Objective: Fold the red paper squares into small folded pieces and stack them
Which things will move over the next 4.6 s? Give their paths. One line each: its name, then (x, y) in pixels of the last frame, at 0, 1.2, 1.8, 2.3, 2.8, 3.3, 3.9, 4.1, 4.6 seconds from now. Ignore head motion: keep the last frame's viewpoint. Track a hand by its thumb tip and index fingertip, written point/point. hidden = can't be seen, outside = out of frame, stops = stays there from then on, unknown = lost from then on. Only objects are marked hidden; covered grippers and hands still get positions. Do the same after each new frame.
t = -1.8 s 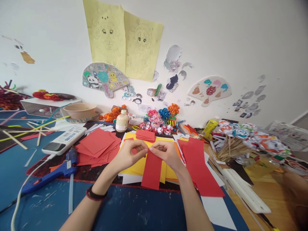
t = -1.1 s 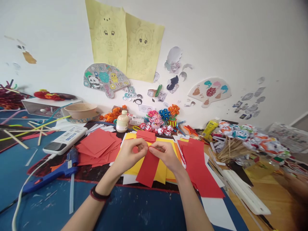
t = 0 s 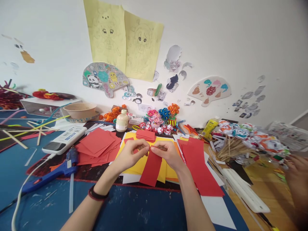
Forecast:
red paper strip: (152, 167) (150, 166) (153, 157) (156, 154) (155, 150) (153, 137) (146, 139) stops
small red paper rectangle: hidden hidden (132, 148) (132, 148) (132, 148) (133, 146) (143, 147) (142, 146) (141, 145)
right hand: (152, 148)/(150, 152) (151, 148)/(148, 150) (158, 142)/(157, 144) (161, 139)/(158, 141) (162, 138)/(159, 139) (160, 138)/(160, 135) (152, 147)/(150, 147) stops

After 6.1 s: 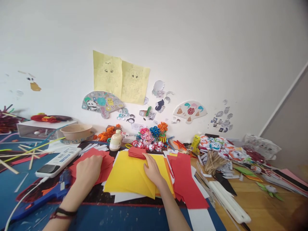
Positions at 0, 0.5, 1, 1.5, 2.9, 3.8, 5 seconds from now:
red paper square: (94, 159) (92, 161) (136, 158) (137, 156) (135, 162) (135, 164) (135, 171)
left hand: (98, 162)/(101, 164) (112, 155)/(112, 156) (130, 151)/(126, 155) (132, 161)/(138, 150) (138, 155)/(138, 161) unknown
right hand: (147, 165)/(143, 153) (145, 161)/(144, 151) (142, 157)/(146, 164) (140, 157)/(140, 163) (144, 156)/(142, 161) (144, 157)/(142, 164) (141, 161)/(142, 170)

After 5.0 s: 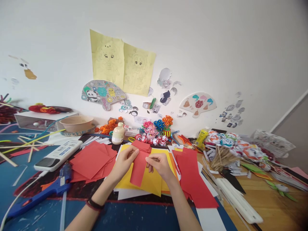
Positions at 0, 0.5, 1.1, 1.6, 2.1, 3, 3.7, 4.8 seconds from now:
red paper square: (139, 169) (138, 165) (141, 160) (143, 159) (143, 175) (142, 171) (146, 155) (146, 160)
left hand: (138, 150)/(137, 158) (139, 153)/(135, 161) (141, 153)/(139, 161) (139, 156)/(138, 162) (141, 163)/(141, 168) (138, 153)/(134, 159) (140, 152)/(140, 153) (142, 159)/(145, 147)
right hand: (147, 158)/(148, 167) (147, 156)/(147, 164) (152, 152)/(149, 159) (151, 154)/(149, 157) (146, 158)/(149, 163) (144, 162)/(144, 167) (145, 159)/(143, 150) (147, 153)/(146, 150)

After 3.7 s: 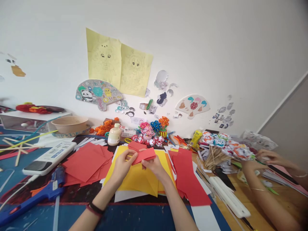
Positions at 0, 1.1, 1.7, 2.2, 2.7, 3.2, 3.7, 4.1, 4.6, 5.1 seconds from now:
red paper square: (143, 156) (143, 161) (140, 161) (139, 165) (143, 165) (138, 175) (134, 160) (141, 171) (146, 165) (146, 160)
left hand: (137, 153)/(137, 154) (139, 160)/(142, 148) (140, 158)/(140, 158) (139, 157)/(138, 163) (137, 157)/(133, 164) (137, 157)/(132, 162) (130, 150)/(127, 156) (140, 163)/(137, 169) (143, 164)/(144, 157) (146, 169)/(146, 151)
right hand: (142, 160)/(140, 150) (144, 154)/(143, 151) (144, 155)/(144, 153) (144, 156)/(144, 158) (148, 156)/(148, 159) (139, 165)/(139, 170) (142, 156)/(142, 159) (145, 156)/(150, 164) (151, 153)/(155, 161) (152, 150)/(149, 147)

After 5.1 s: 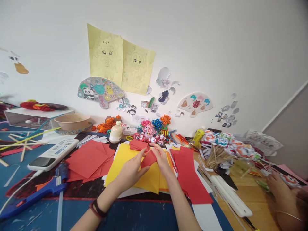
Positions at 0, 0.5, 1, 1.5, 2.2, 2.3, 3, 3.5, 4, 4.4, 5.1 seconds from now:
red paper square: (148, 158) (147, 154) (144, 170) (140, 167) (139, 162) (144, 156) (143, 159) (143, 173) (147, 158) (140, 172) (136, 150)
left hand: (148, 167)/(147, 150) (142, 155)/(143, 147) (142, 154)/(141, 156) (142, 153)/(142, 152) (137, 153)/(140, 146) (143, 159)/(144, 146) (142, 158)/(143, 157) (140, 161)/(140, 167) (139, 153)/(140, 158) (140, 155)/(138, 162) (131, 146)/(132, 146)
right hand: (154, 149)/(151, 145) (149, 153)/(148, 145) (146, 160)/(144, 160) (146, 159)/(143, 157) (144, 160)/(142, 164) (147, 156)/(144, 157) (148, 153)/(147, 154) (146, 158)/(149, 164) (156, 150)/(154, 155) (143, 162)/(142, 166) (147, 154)/(146, 156)

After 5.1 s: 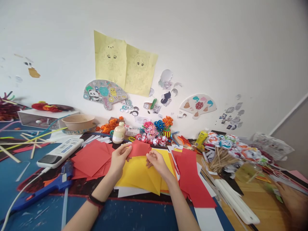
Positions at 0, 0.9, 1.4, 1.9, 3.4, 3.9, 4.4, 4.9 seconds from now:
red paper square: (138, 150) (144, 154) (143, 149) (144, 169) (141, 171) (140, 170) (141, 162) (140, 160)
left hand: (133, 146)/(134, 146) (144, 157)/(143, 149) (138, 150)/(140, 153) unknown
right hand: (148, 154)/(148, 156) (148, 156)/(145, 154) (152, 152)/(150, 151) (149, 155)/(149, 153) (146, 156)/(144, 158) (146, 158)/(145, 162) (147, 158)/(149, 149) (145, 159)/(143, 155)

